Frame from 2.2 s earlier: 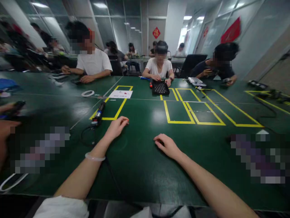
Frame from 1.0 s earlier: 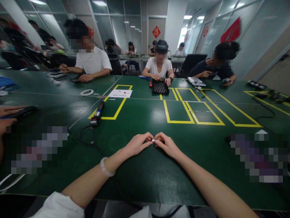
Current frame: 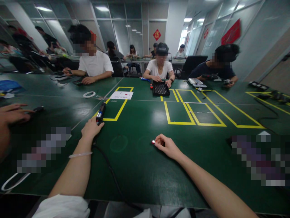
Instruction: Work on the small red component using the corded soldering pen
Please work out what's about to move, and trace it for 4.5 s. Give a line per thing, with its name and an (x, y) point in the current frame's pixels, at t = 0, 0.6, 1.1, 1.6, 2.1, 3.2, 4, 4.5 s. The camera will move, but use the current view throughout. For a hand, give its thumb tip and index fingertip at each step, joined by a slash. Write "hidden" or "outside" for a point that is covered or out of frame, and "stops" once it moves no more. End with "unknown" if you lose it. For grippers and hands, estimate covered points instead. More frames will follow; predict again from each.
black and blue corded pen tool: (101, 113) (114, 115) (148, 123) (157, 128) (156, 129) (104, 112) (102, 113) (102, 113)
left hand: (104, 122)/(97, 119) (118, 125)/(112, 120) (146, 138)/(145, 127) (154, 146)/(154, 132) (155, 144)/(154, 132) (107, 120)/(100, 117) (110, 118)/(109, 117) (151, 143)/(155, 134)

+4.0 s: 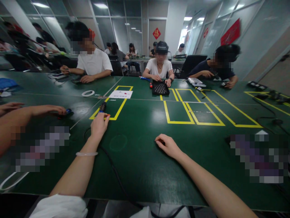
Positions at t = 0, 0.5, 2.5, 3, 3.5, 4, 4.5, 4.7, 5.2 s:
black and blue corded pen tool: (102, 110) (102, 110) hidden (129, 118) (147, 126) (150, 127) (155, 130) (155, 130) (152, 125)
left hand: (110, 117)/(108, 117) (150, 142)/(155, 133) unknown
right hand: (157, 142)/(156, 143) (154, 147)/(151, 138) (155, 143)/(155, 141) (155, 144)/(156, 142) (155, 143)/(156, 142) (154, 144)/(156, 142) (154, 146)/(156, 144) (155, 145)/(156, 145) (156, 142)/(155, 141)

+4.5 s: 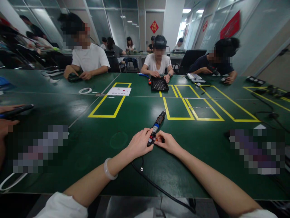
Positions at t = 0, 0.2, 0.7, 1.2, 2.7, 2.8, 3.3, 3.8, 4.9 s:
black and blue corded pen tool: (156, 127) (156, 126) (153, 122) (114, 109) (98, 111) stops
left hand: (152, 144)/(155, 131) (155, 143)/(155, 129) (149, 136)/(151, 124) (116, 117)/(111, 111) (153, 142)/(158, 131) (153, 141)/(158, 130) (154, 139)/(155, 138) (153, 140)/(154, 137) (104, 121)/(99, 115)

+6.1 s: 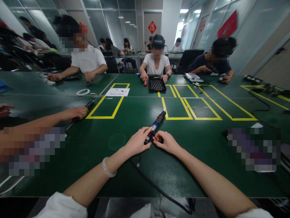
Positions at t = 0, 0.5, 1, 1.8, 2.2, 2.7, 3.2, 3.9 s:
black and blue corded pen tool: (155, 127) (156, 127) (156, 124) (104, 109) (99, 110) stops
small red component: (153, 138) (152, 138) hidden hidden hidden (142, 128) (151, 140) (153, 137)
left hand: (149, 143)/(153, 128) (151, 143)/(154, 128) (152, 139)/(154, 126) (106, 118)/(100, 113) (103, 119)/(98, 119) (142, 130)/(144, 128) (150, 140)/(154, 134) (152, 140)/(153, 138)

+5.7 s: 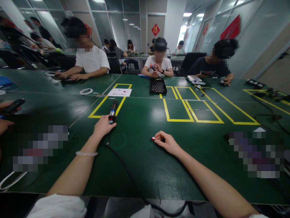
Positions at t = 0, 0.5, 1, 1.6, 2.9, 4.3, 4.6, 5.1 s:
black and blue corded pen tool: (113, 113) (148, 122) (155, 126) (155, 126) (100, 110) stops
left hand: (116, 123)/(110, 116) (146, 137)/(145, 126) (150, 142)/(152, 130) (154, 141)/(152, 129) (103, 118)/(97, 113) (153, 142)/(156, 136) (152, 144)/(154, 139) (153, 141)/(153, 139)

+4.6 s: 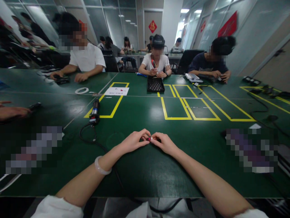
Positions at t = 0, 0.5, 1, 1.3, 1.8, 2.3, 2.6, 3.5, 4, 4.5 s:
black and blue corded pen tool: (95, 111) (95, 111) (95, 111) (94, 111) (109, 112) (149, 124) (153, 128) (153, 124) (121, 110) (99, 109)
left hand: (149, 143)/(151, 138) (150, 140)/(150, 138) (114, 117)/(110, 111) (101, 119)/(92, 115) (114, 122)/(108, 116) (144, 139)/(145, 126) (148, 143)/(151, 130) (149, 139)/(149, 127) (121, 121)/(117, 113) (102, 118)/(96, 113)

